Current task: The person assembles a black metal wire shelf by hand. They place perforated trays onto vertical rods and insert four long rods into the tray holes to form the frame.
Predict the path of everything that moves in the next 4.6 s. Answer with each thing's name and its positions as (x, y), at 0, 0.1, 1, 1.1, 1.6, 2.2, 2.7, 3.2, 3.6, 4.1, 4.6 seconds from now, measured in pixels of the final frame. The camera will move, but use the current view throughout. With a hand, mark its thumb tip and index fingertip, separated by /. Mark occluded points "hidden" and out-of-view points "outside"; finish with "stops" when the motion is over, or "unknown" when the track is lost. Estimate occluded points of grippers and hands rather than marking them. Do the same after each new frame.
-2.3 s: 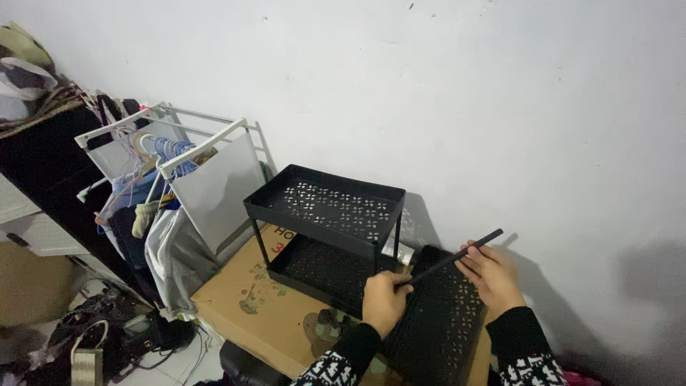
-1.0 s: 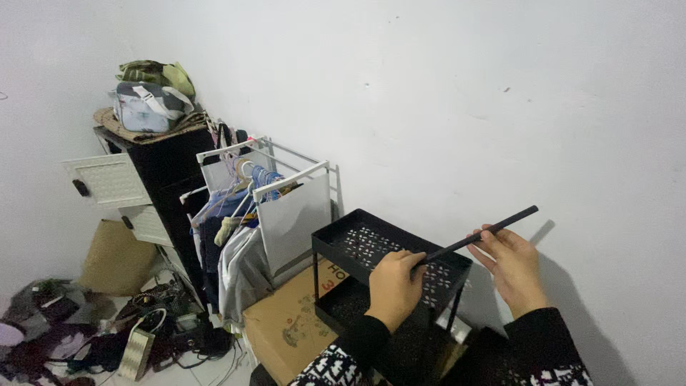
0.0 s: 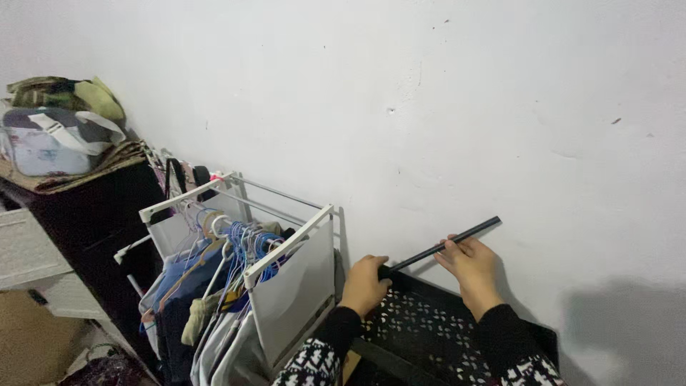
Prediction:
black metal rod: (442, 247) (435, 241) (404, 229) (400, 226) (385, 227) stops
left hand: (388, 280)/(386, 258) (379, 277)/(378, 257) (372, 276)/(379, 263) (373, 276)/(380, 264) (369, 283)/(378, 268) stops
right hand: (449, 241)/(446, 240) (441, 236)/(439, 232) (407, 224)/(408, 218) (403, 222)/(404, 216) (386, 226)/(384, 220) (381, 227)/(387, 224) (381, 238)/(383, 231) (378, 240)/(382, 233) (377, 239)/(375, 235) (376, 241)/(375, 234) (377, 241)/(383, 235)

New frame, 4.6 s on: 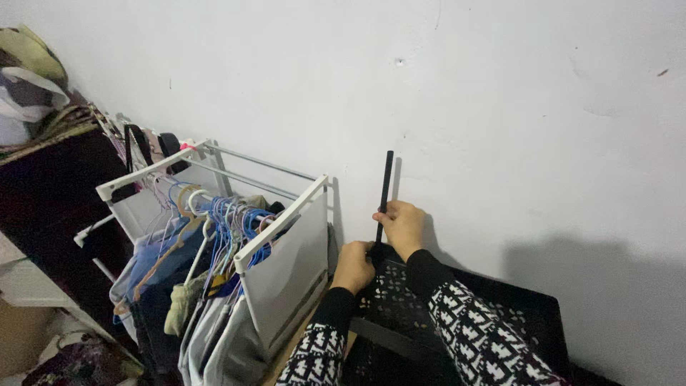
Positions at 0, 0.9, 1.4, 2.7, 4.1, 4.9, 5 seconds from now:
left hand: (364, 259)/(373, 244) (365, 257)/(374, 246) (389, 253)/(380, 239) outside outside outside outside
right hand: (375, 216)/(381, 210) (375, 214)/(382, 208) (443, 218)/(444, 214) outside outside outside outside

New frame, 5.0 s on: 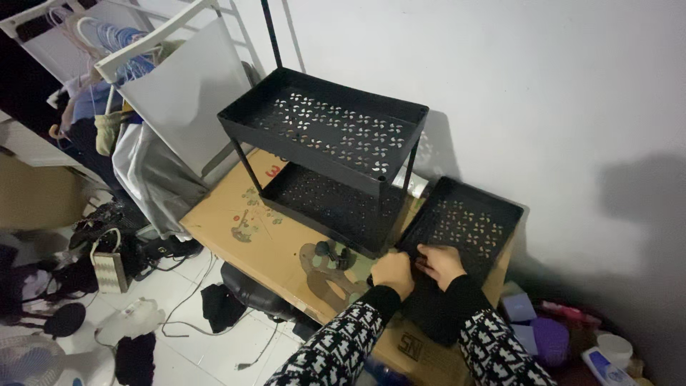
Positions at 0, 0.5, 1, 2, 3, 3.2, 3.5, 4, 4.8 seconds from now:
black metal rod: (414, 229) (435, 234) (480, 200) (547, 75) (480, 35) (478, 37) (462, 33) (442, 37) (440, 44)
left hand: (404, 276)/(402, 269) (417, 263)/(415, 250) (429, 225)/(429, 219) (465, 102)/(467, 73) (412, 134)/(403, 89) (414, 136)/(407, 95) (417, 129)/(413, 94) (415, 137)/(414, 103) (416, 139)/(417, 106)
right hand: (421, 247)/(419, 249) (435, 233)/(438, 234) (495, 196)/(494, 189) (506, 102)/(504, 90) (458, 50)/(465, 34) (455, 50)/(460, 34) (445, 48)/(448, 31) (425, 63)/(429, 58) (422, 79)/(434, 72)

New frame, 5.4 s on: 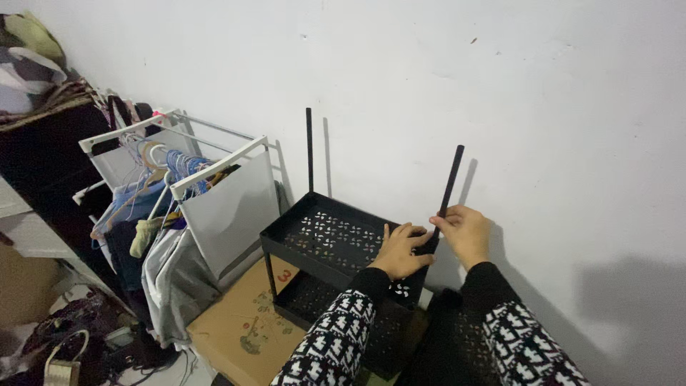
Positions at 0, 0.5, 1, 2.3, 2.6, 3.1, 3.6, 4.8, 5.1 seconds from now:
black metal rod: hidden hidden hidden (440, 330) (437, 330) (434, 327) (455, 343) (536, 288) (534, 283)
left hand: (433, 261)/(430, 234) (437, 259)/(428, 225) (471, 232)/(453, 208) (434, 369)/(430, 353) (431, 377)/(426, 367) (432, 376)/(429, 361) (442, 377)/(444, 352) (469, 300)/(472, 292) (471, 296)/(472, 291)
right hand: (431, 219)/(443, 216) (450, 223)/(460, 213) (501, 240)/(492, 237) (475, 356)/(470, 354) (463, 357)/(459, 358) (449, 347)/(435, 352) (458, 351)/(457, 347) (573, 286)/(563, 281) (568, 280)/(562, 276)

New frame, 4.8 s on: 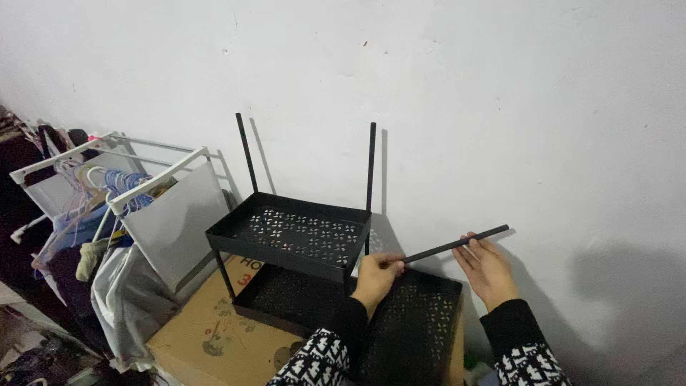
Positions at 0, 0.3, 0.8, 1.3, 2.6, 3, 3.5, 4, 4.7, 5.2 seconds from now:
black metal rod: (448, 247) (444, 242) (450, 242) (451, 229) (249, 195) (229, 190) (219, 190) (210, 184) (182, 191) (175, 190)
left hand: (398, 267)/(401, 261) (398, 263)/(400, 259) (398, 262)/(402, 255) (404, 256)/(404, 249) (202, 240)/(189, 227) (211, 242)/(200, 227) (209, 242)/(209, 229) stops
right hand: (473, 239)/(467, 237) (468, 234)/(464, 232) (473, 235)/(468, 232) (450, 232)/(443, 229) (255, 197)/(252, 197) (229, 195)/(228, 195) (221, 197)/(222, 194) (211, 196)/(210, 193) (193, 207)/(193, 202) (185, 209)/(180, 200)

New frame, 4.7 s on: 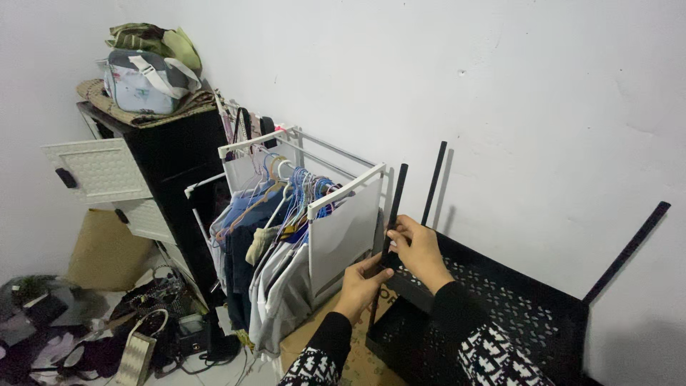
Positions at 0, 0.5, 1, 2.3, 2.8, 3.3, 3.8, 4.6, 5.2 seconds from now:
left hand: (391, 273)/(385, 254) (391, 271)/(381, 255) (389, 272)/(384, 254) (387, 274)/(376, 258) (392, 303)/(394, 270) (393, 306)/(393, 268) (441, 307)/(438, 276) outside outside
right hand: (390, 232)/(388, 225) (387, 234)/(380, 221) (380, 232)/(384, 228) (382, 236)/(388, 228) (387, 233)/(384, 222) (384, 233)/(391, 225) (460, 258)/(460, 247) (646, 385)/(638, 370) outside

